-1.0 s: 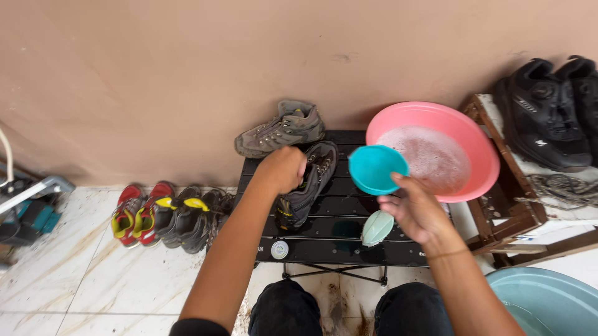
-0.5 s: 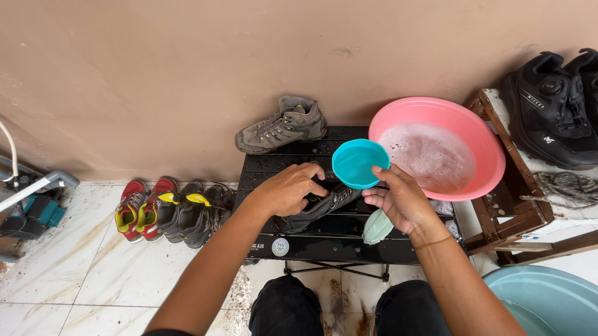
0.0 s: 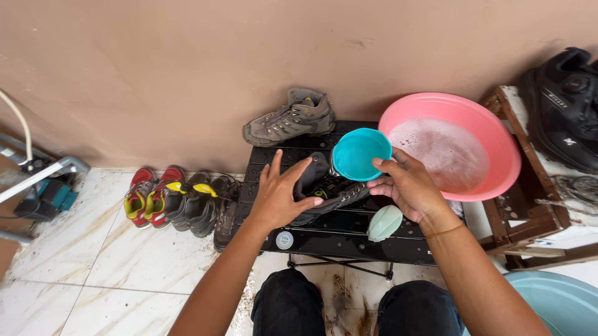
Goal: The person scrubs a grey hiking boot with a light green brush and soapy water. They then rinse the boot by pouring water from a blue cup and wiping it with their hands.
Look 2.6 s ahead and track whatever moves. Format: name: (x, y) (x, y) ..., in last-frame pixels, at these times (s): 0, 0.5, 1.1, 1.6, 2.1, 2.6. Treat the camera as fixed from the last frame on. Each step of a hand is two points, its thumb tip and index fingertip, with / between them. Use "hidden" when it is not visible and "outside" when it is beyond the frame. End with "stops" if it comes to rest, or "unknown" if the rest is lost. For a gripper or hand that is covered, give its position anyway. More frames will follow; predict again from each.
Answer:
small blue plastic cup: (361, 154) (353, 135) (360, 136) (558, 315) outside outside
left hand: (321, 202)/(310, 160) (322, 204)/(305, 150) (330, 196)/(327, 161) (527, 315)/(532, 302) (529, 335)/(537, 332) (537, 331)/(542, 327)
right hand: (373, 162)/(373, 152) (359, 146)/(374, 120) (359, 166)/(390, 119) (552, 326)/(561, 323) outside outside

